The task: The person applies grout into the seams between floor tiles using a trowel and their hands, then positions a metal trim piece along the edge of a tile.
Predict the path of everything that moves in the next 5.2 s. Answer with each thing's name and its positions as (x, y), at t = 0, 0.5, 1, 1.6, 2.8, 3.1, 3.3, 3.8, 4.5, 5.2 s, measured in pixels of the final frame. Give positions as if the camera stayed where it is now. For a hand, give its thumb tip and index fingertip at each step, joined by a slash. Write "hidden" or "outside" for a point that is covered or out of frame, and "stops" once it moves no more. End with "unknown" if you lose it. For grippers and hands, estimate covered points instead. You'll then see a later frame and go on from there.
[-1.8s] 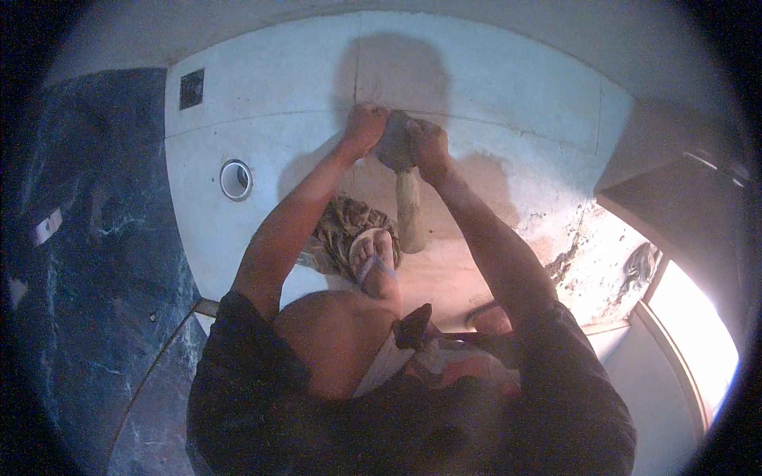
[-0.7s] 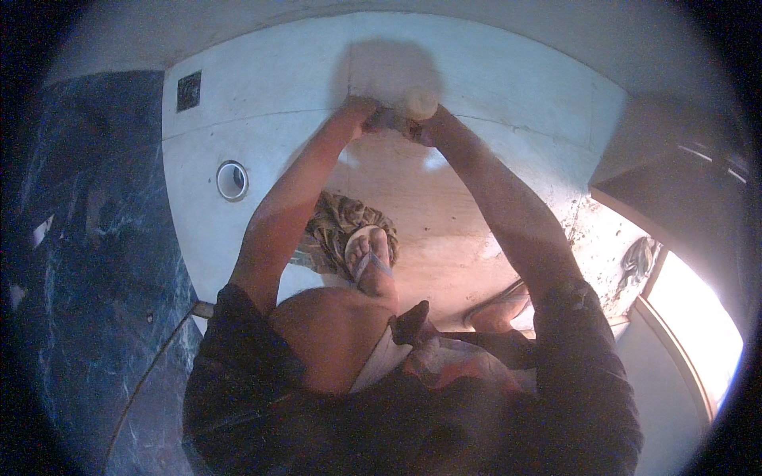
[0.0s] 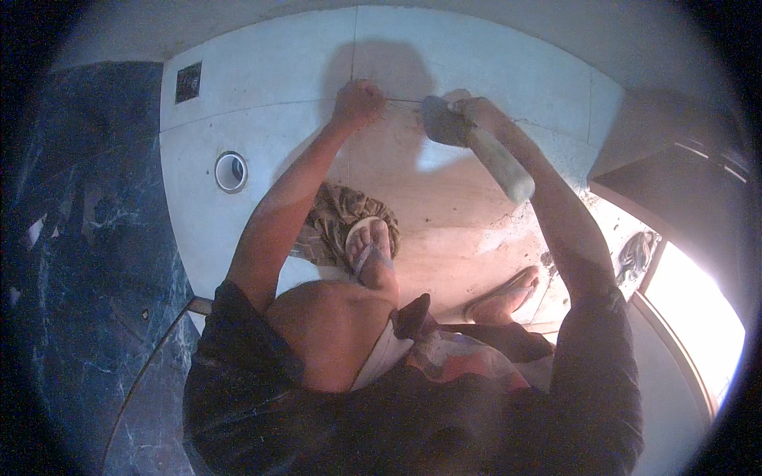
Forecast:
pointed trowel with wooden handle: (464, 133) (474, 180) (480, 191) (489, 203) (602, 308) (633, 233) (636, 201) (632, 243) (522, 287) (505, 246)
brown door: (676, 208) (676, 208) (676, 208) (676, 208) (676, 208) (721, 230) (718, 214) (690, 210) (696, 229) (696, 229)
left hand: (378, 103)/(372, 101) (392, 100)/(377, 99) (373, 106)/(356, 99) (366, 101)/(354, 102) (339, 159)/(332, 155) (415, 123)/(404, 113) (444, 116)/(436, 104) (340, 83)/(329, 83) (363, 73)/(345, 72) (355, 86)/(352, 85)
right hand: (450, 113)/(446, 113) (471, 140)/(462, 138) (483, 152)/(474, 147) (492, 166)/(485, 161) (634, 282)/(630, 272) (669, 208)/(667, 197) (672, 178)/(671, 169) (650, 220)/(653, 217) (522, 259)/(516, 255) (498, 215)/(485, 222)

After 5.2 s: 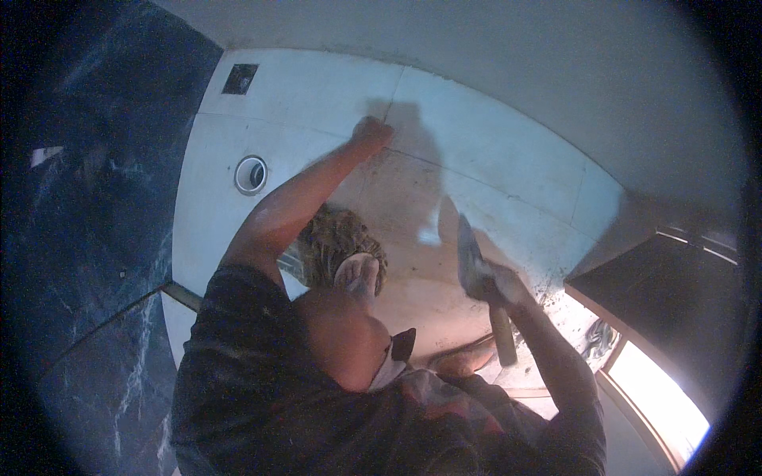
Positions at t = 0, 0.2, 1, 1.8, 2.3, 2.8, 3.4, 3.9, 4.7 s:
pointed trowel with wooden handle: (483, 289) (441, 231) (364, 156) (356, 149) (367, 138) (368, 131) (385, 120) (347, 113) (350, 126)
left hand: (383, 140)/(380, 139) (381, 148)/(380, 155) (360, 138)/(354, 140) (351, 124)/(345, 127) (362, 121)/(356, 120) (374, 109)/(361, 111) (394, 113)/(381, 107) (347, 112)/(347, 110) (344, 112)/(346, 111)
right hand: (481, 261)/(469, 268) (436, 194)/(423, 200) (358, 151)/(354, 151) (361, 143)/(349, 137) (351, 130)/(348, 130) (348, 129)/(354, 116) (355, 118)/(362, 100) (369, 105)/(358, 96) (361, 120)/(350, 113)

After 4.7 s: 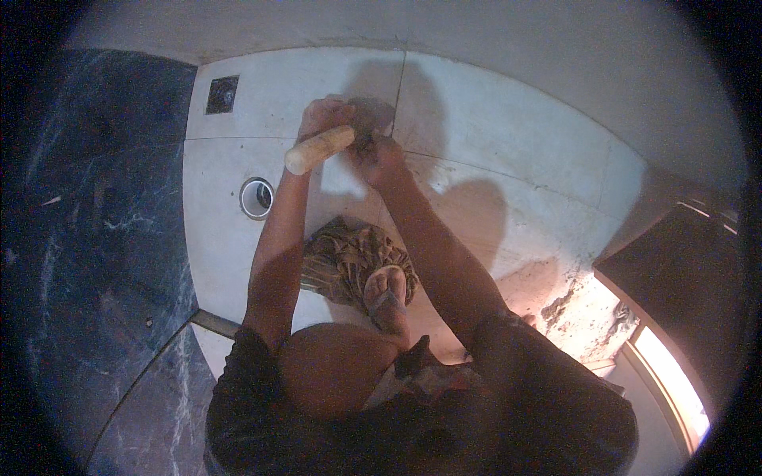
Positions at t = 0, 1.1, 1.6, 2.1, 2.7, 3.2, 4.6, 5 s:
pointed trowel with wooden handle: (357, 131) (327, 124) (334, 144) (438, 207) (456, 241) (451, 239) (582, 271) (556, 314)
left hand: (348, 116)/(349, 113) (326, 108)/(330, 107) (330, 127)/(335, 123) (390, 141)/(384, 139) (394, 145)/(389, 135) (382, 134)/(378, 133) (504, 210)/(513, 196) (569, 224)/(582, 207)
right hand: (369, 124)/(355, 116) (361, 129)/(349, 126) (371, 134)/(357, 131) (461, 173)/(448, 168) (458, 213)/(455, 212) (456, 217)/(462, 211) (589, 284)/(588, 278) (555, 327)/(557, 320)

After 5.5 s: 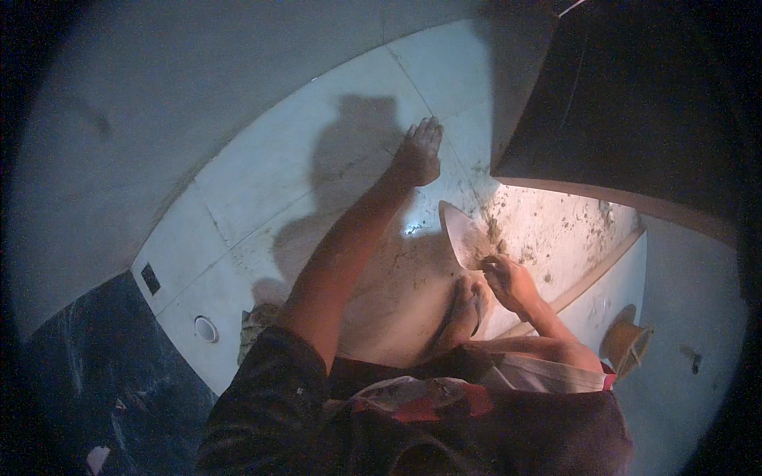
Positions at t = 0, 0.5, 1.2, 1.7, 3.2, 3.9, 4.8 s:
pointed trowel with wooden handle: (479, 259) (475, 259) (481, 248) (477, 249) (507, 233) (491, 208) (477, 123)
left hand: (436, 160)/(441, 126) (416, 162)/(419, 137) (385, 177)/(384, 152) (372, 182)/(363, 159) (436, 148)/(437, 119) (256, 255)/(253, 238) (247, 258)/(241, 244)
right hand: (492, 276)/(490, 262) (487, 276)/(487, 262) (490, 266)/(493, 250) (487, 268)/(489, 250) (516, 259)/(520, 236) (507, 230)/(505, 197) (495, 134)/(487, 125)

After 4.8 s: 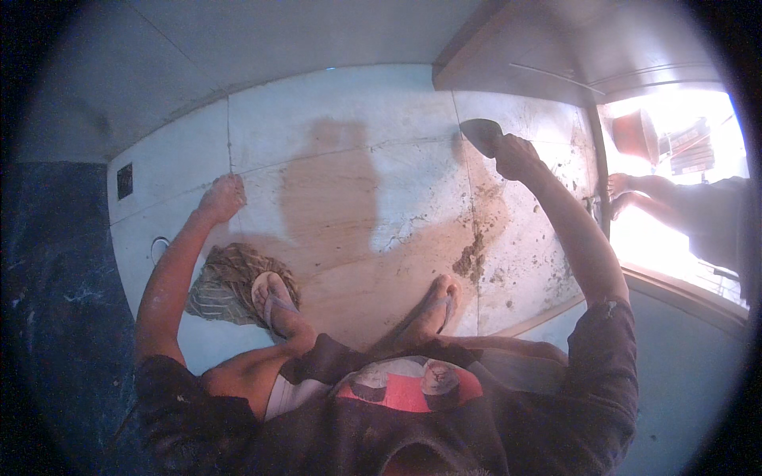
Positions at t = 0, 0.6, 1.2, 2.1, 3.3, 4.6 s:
pointed trowel with wooden handle: (494, 145) (452, 136) (487, 138) (497, 139) (505, 137) (255, 186)
left hand: (235, 199)/(234, 184) (243, 188)/(237, 173) (253, 162)/(244, 161) (243, 159)/(236, 167) (247, 155)/(240, 160) (237, 183)/(247, 187)
right hand: (506, 157)/(500, 150) (471, 140)/(469, 139) (501, 150)/(494, 137) (517, 149)/(510, 144) (514, 141)/(511, 132) (257, 181)/(267, 186)

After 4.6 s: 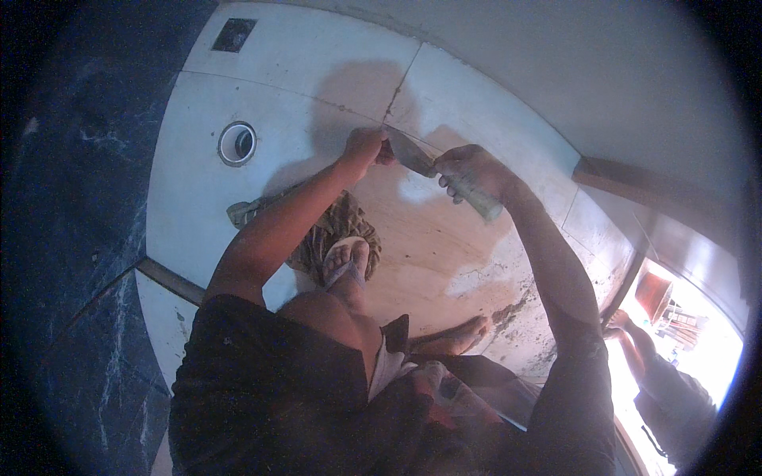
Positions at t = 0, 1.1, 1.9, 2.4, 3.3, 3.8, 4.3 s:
pointed trowel with wooden handle: (430, 165) (408, 178) (400, 186) (400, 189) (421, 138) (397, 180) (394, 201)
left hand: (385, 132)/(392, 143) (390, 129)/(387, 136) (388, 132)/(386, 137) (386, 137)/(385, 141) (386, 125)/(386, 127) (383, 130)/(383, 134) (390, 144)/(385, 149)
right hand: (441, 166)/(438, 173) (413, 187)/(415, 185) (398, 202)/(401, 194) (398, 206)/(404, 197) (423, 147)/(423, 143) (389, 195)/(391, 192) (384, 216)/(387, 210)

